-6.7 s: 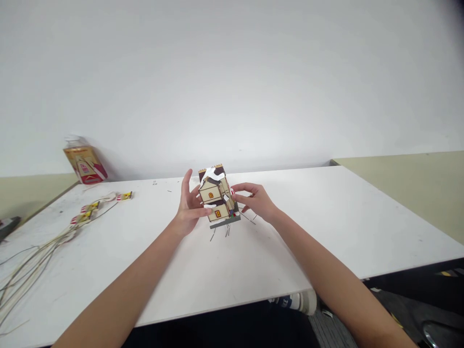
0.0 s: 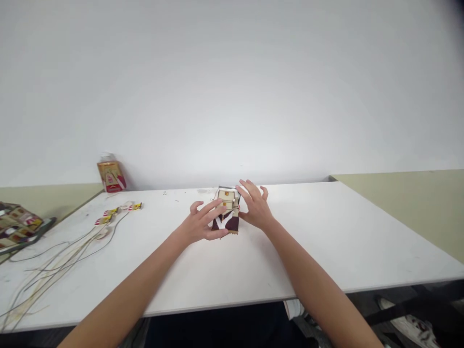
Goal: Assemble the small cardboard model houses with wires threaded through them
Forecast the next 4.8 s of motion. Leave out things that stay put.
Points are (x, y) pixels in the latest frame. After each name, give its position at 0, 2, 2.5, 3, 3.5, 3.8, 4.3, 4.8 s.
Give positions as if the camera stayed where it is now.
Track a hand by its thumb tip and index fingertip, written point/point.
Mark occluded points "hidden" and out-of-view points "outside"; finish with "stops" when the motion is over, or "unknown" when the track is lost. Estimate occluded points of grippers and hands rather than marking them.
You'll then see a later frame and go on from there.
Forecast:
small cardboard model house with wires: (227, 209) (238, 199) (229, 202) (233, 198) (237, 194) (235, 195) (232, 198) (233, 199)
right hand: (233, 210)/(233, 189) (235, 206)/(238, 205) (232, 209)/(230, 201) unknown

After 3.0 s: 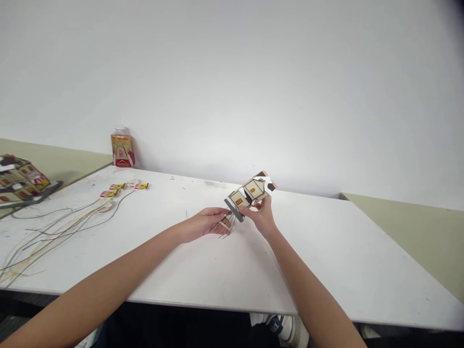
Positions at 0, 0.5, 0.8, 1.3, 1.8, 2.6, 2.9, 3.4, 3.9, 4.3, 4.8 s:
yellow and red striped decoration with wire: (142, 186) (142, 186) (142, 186) (142, 186) (142, 186) (142, 186) (142, 186) (146, 185) (151, 185) (153, 185) (159, 186)
left hand: (227, 215)/(233, 216) (227, 218)/(230, 224) (215, 199)/(217, 193) (226, 207)/(234, 210) (234, 218)/(239, 220) (220, 204)/(227, 207) (182, 174)/(195, 176) (165, 184)/(163, 183) (147, 184)/(142, 191) (149, 186)/(147, 189) (160, 188)/(153, 186)

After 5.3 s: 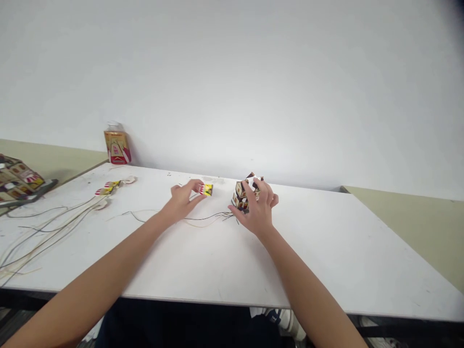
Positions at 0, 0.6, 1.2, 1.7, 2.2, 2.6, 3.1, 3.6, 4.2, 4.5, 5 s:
yellow and red striped decoration with wire: (206, 190) (232, 199) (274, 178) (280, 181) (271, 196) (269, 197) stops
left hand: (205, 195)/(202, 185) (216, 206)/(215, 192) (216, 204)/(214, 210) (213, 202)/(215, 205) (214, 203)/(216, 206) (215, 204)/(215, 208) (218, 209)/(216, 213) (218, 211)/(217, 214) (216, 206)/(219, 207) stops
right hand: (231, 205)/(243, 184) (235, 203)/(240, 194) (272, 184)/(281, 179) (281, 185)/(286, 178) (269, 200)/(272, 196) (266, 195)/(270, 181) (232, 203)/(226, 201) (235, 203)/(232, 206) (240, 200)/(235, 202) (241, 200)/(235, 204) (236, 202)/(234, 205)

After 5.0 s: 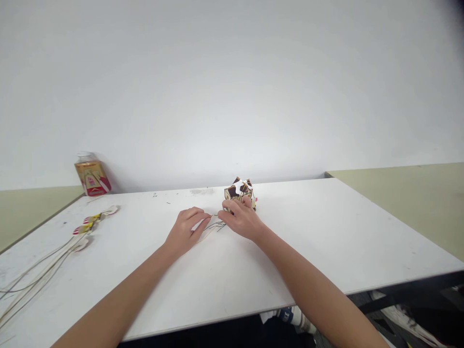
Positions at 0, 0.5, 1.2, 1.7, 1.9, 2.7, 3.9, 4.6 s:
yellow and red striped decoration with wire: (255, 202) (255, 202) (255, 202) (255, 202) (255, 202) (255, 202) (264, 191) hidden
left hand: (207, 220)/(211, 219) (207, 221)/(212, 219) (210, 224)/(214, 225) (210, 226)/(211, 230) (211, 226)/(213, 226) (209, 225)/(212, 224) (209, 224)/(213, 222) (209, 222)/(211, 207)
right hand: (226, 211)/(224, 215) (223, 215)/(223, 218) (225, 215)/(225, 220) (224, 218)/(226, 223) (223, 218)/(224, 223) (225, 214)/(223, 220) (259, 183)/(257, 185) (251, 189)/(248, 190)

